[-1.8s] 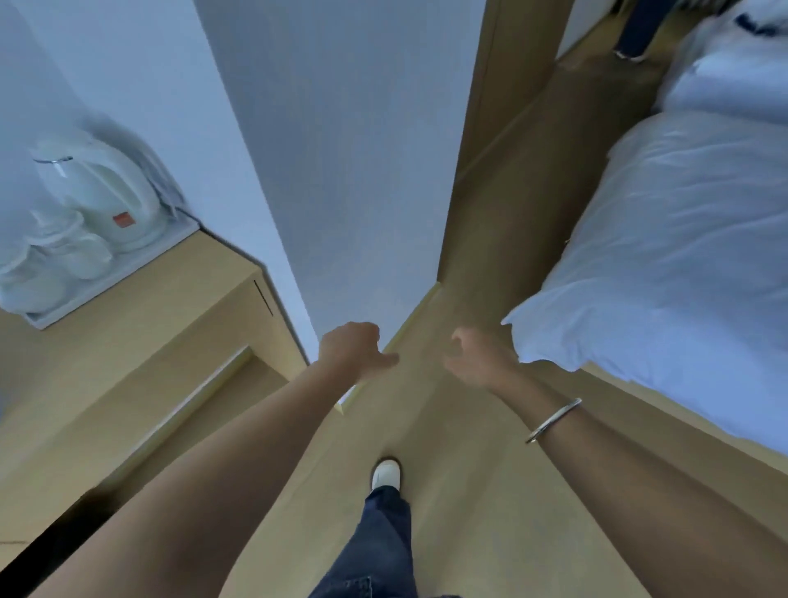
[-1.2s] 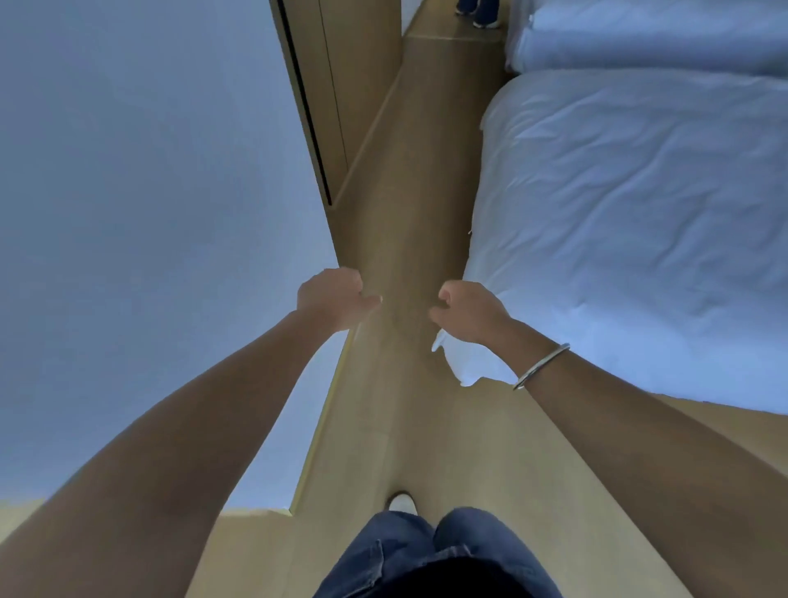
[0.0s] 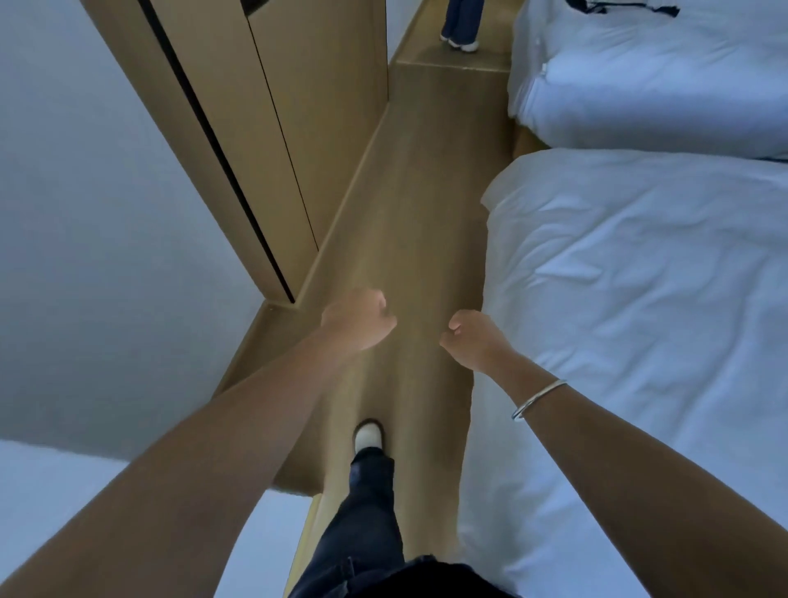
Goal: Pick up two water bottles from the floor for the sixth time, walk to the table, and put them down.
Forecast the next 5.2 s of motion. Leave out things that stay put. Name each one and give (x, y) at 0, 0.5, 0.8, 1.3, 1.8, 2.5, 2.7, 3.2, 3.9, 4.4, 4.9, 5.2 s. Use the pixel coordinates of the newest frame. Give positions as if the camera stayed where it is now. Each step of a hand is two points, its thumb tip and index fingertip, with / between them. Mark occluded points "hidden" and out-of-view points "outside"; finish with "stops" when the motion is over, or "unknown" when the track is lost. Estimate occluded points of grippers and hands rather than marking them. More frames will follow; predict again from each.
left hand: (388, 312)/(385, 313) (363, 180)/(361, 182) (374, 137)/(372, 138) (420, 70)/(418, 73) (439, 39)/(437, 43) outside/(444, 1) outside outside outside outside outside outside
right hand: (445, 334)/(449, 341) (403, 193)/(413, 197) (407, 150)/(414, 154) (446, 87)/(452, 92) (455, 44)/(460, 50) (461, 2)/(466, 9) outside/(471, 2) outside outside outside outside outside

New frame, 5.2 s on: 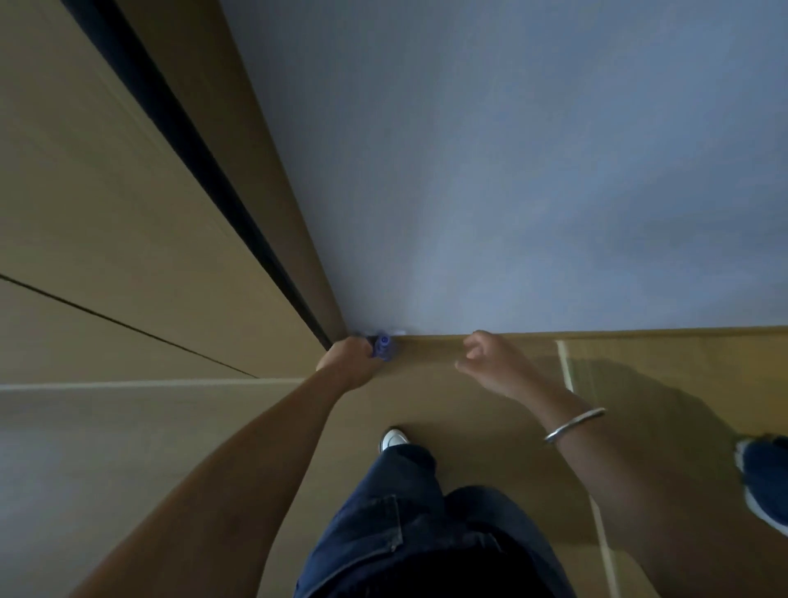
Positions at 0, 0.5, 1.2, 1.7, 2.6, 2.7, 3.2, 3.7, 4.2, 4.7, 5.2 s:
clear water bottle with blue cap: (363, 346) (363, 346) (363, 346) (363, 346) (369, 357) (371, 363) (356, 393) outside outside hidden hidden
clear water bottle with blue cap: (384, 346) (384, 346) (384, 346) (384, 346) (391, 351) (395, 353) (400, 356) (159, 452) outside outside hidden
left hand: (378, 360)/(366, 372) (381, 358)/(363, 351) (383, 357)/(365, 352) (374, 364)/(351, 345) (377, 360)/(364, 353) (379, 366)/(366, 360) (374, 391)/(341, 386) (122, 583)/outside outside unknown
right hand: (457, 360)/(462, 341) (431, 352)/(434, 331) (412, 362)/(414, 345) (394, 362)/(388, 336) (390, 360)/(386, 347) (392, 358)/(394, 352) (392, 374)/(388, 344) (169, 500)/(117, 426) outside unknown

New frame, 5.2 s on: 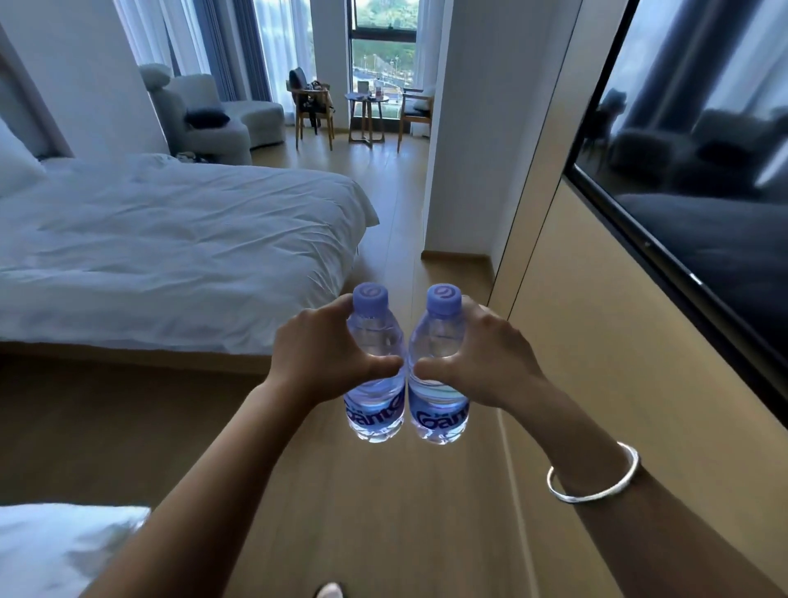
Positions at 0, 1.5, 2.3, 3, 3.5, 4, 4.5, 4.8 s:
clear water bottle with blue cap: (373, 364) (358, 132) (354, 96) (376, 89) (385, 87) (387, 80) (394, 78) (400, 72)
clear water bottle with blue cap: (440, 364) (383, 139) (373, 102) (391, 92) (398, 91) (397, 80) (403, 81) (409, 78)
left hand: (399, 357)/(373, 316) (369, 126)/(360, 122) (363, 91)/(357, 87) (383, 85)/(377, 82) (390, 85)/(386, 82) (391, 78)/(388, 77) (397, 76)/(396, 76) (403, 73)/(402, 70)
right hand: (411, 364)/(432, 321) (371, 136)/(381, 122) (364, 96)/(372, 89) (383, 87)/(389, 83) (392, 87)/(397, 84) (392, 78)/(397, 76) (400, 79)/(404, 77) (406, 75)/(410, 75)

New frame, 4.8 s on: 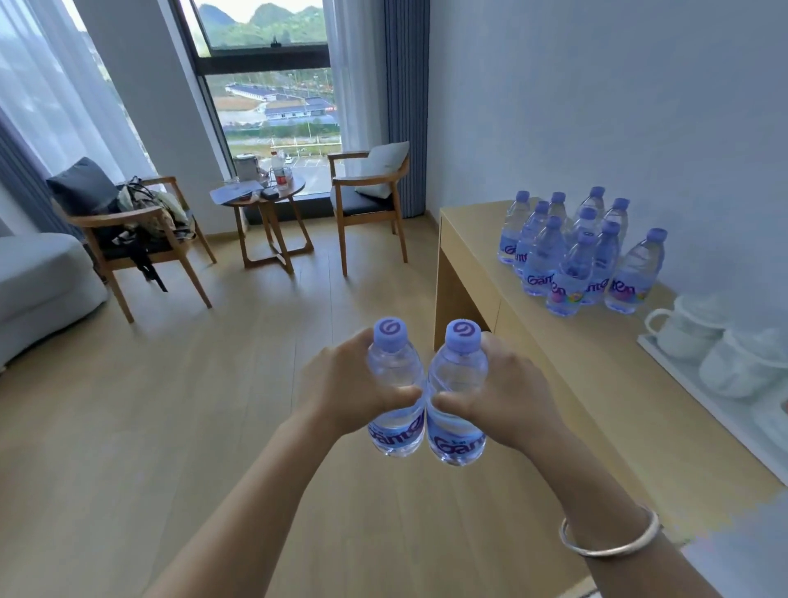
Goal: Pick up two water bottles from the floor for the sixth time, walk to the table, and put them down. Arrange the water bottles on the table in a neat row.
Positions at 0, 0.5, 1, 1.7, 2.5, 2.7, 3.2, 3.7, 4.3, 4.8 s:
clear water bottle with blue cap: (395, 387) (383, 260) (404, 207) (470, 179) (499, 185) (499, 183) (498, 185) (510, 170) (517, 142) (517, 141)
clear water bottle with blue cap: (458, 392) (427, 282) (434, 229) (499, 213) (526, 224) stops
left hand: (417, 390)/(401, 360) (397, 263)/(389, 247) (410, 210)/(412, 198) (474, 185)/(481, 173) (497, 187)/(512, 184) (496, 188)/(514, 181) (481, 204)/(504, 196) (487, 194)/(503, 188) (495, 161)/(506, 160) (495, 168)/(507, 166)
right hand: (439, 393)/(460, 363) (409, 269)/(426, 258) (418, 212)/(433, 204) (489, 198)/(505, 193) (515, 205)/(531, 205) (515, 191)/(543, 182) (490, 190)/(509, 178) (503, 154)/(520, 158) (525, 126)/(536, 123) (515, 121)/(533, 123)

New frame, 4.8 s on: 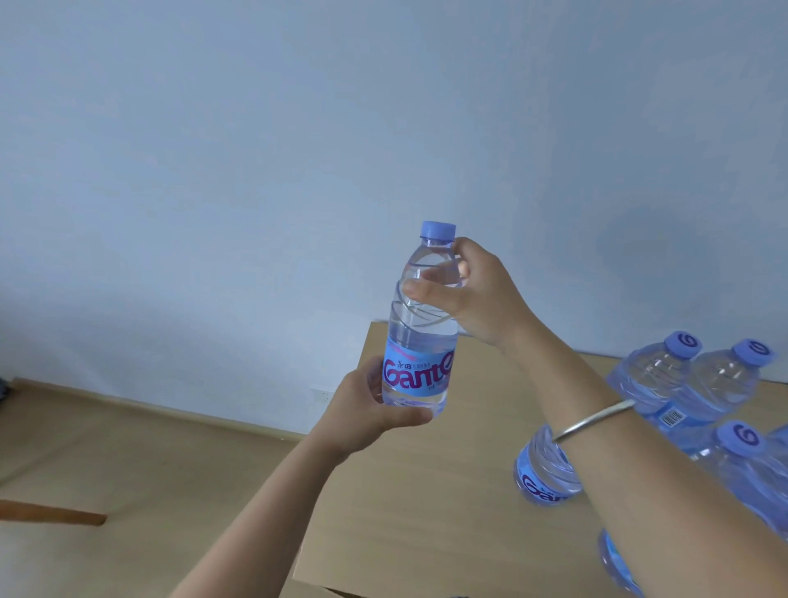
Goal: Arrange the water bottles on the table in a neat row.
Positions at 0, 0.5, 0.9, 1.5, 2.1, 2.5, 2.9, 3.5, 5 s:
clear water bottle with blue cap: (424, 322) (397, 332) (387, 314) (386, 301) (386, 292) stops
clear water bottle with blue cap: (550, 464) (550, 464) (550, 464) (550, 464) (550, 464) (550, 464) (555, 454) (517, 395) (374, 345)
left hand: (428, 419)/(416, 375) (400, 391)/(387, 358) (384, 359)/(382, 329) (386, 342)/(383, 317) (383, 366)/(367, 348) (450, 443)/(439, 405) (491, 487)/(483, 437) (499, 480)/(501, 426) (378, 404)/(370, 373)
right hand: (402, 283)/(419, 254) (374, 321)/(392, 290) (368, 300)/(386, 275) (367, 292)/(381, 261) (398, 298)/(415, 281) (530, 344)/(517, 323) (547, 442)/(573, 402) (529, 359)/(569, 361) (362, 337)/(385, 305)

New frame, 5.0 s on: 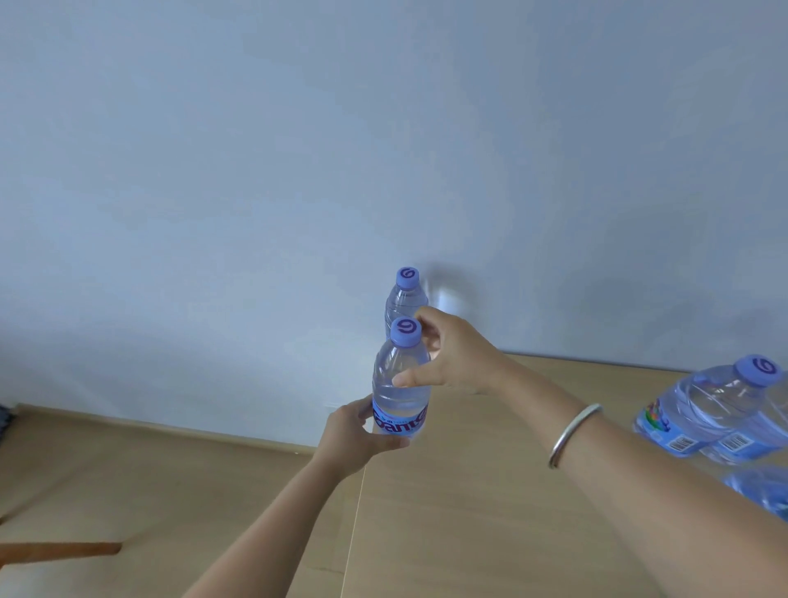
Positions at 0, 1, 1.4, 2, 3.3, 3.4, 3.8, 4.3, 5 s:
clear water bottle with blue cap: (401, 379) (400, 358) stops
clear water bottle with colorful label: outside outside outside outside outside outside outside outside (560, 428)
left hand: (409, 443)/(398, 408) (405, 409)/(396, 380) (410, 408)/(397, 381) (457, 450)/(420, 417) outside/(722, 538) outside/(719, 544) outside/(656, 543) (631, 569)/(634, 517) (521, 489)/(478, 428)
right hand: (392, 380)/(418, 344) (390, 353)/(398, 323) (392, 352)/(399, 323) (482, 374)/(501, 328) (768, 595)/outside (758, 585)/(787, 561) outside/(775, 484) (699, 418)/(676, 353) (514, 359)/(518, 348)

